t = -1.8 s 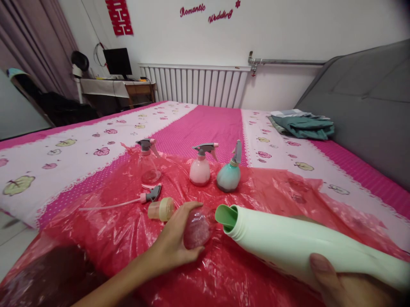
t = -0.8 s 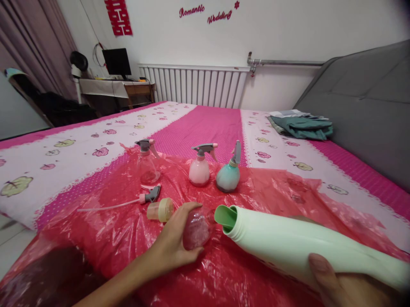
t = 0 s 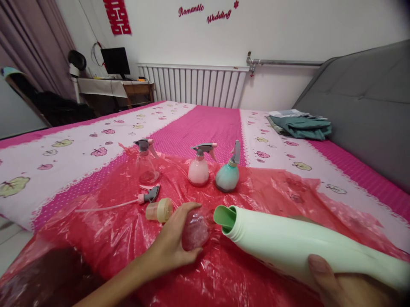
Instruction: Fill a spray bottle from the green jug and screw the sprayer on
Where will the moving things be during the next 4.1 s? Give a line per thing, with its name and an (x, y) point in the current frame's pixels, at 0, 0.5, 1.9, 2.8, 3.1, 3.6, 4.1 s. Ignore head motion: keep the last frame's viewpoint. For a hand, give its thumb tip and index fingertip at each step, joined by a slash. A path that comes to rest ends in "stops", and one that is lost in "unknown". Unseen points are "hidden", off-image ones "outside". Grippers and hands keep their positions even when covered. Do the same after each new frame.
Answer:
pale green jug: (304, 248) hidden (313, 249) stops

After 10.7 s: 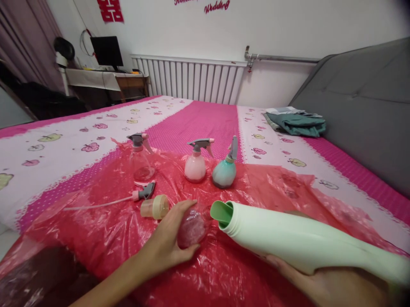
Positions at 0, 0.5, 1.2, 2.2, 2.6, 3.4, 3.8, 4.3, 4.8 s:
right hand: (273, 240)/(279, 208) (270, 242)/(280, 215) (273, 241)/(276, 216) (272, 239)/(279, 213) (270, 241)/(278, 207) (272, 237)/(279, 207) (266, 245)/(274, 211) (275, 237)/(279, 208) (274, 237)/(279, 204)

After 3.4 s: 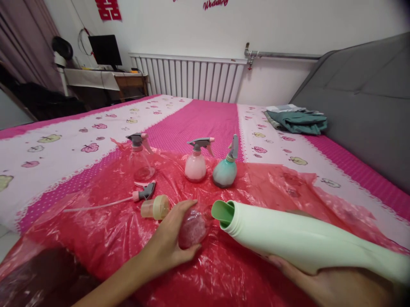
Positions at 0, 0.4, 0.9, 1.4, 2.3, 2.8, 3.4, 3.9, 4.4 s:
right hand: (274, 237)/(281, 206) (268, 245)/(275, 210) (277, 237)/(280, 207) (276, 237)/(281, 204) (274, 240)/(281, 205) stops

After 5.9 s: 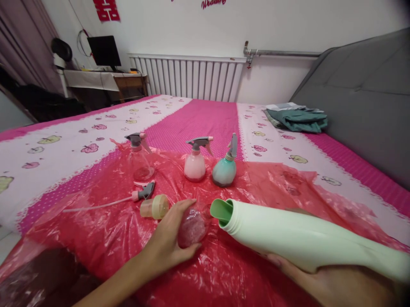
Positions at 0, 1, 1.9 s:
right hand: (273, 235)/(280, 204) (294, 243)/(288, 213) (305, 241)/(296, 213)

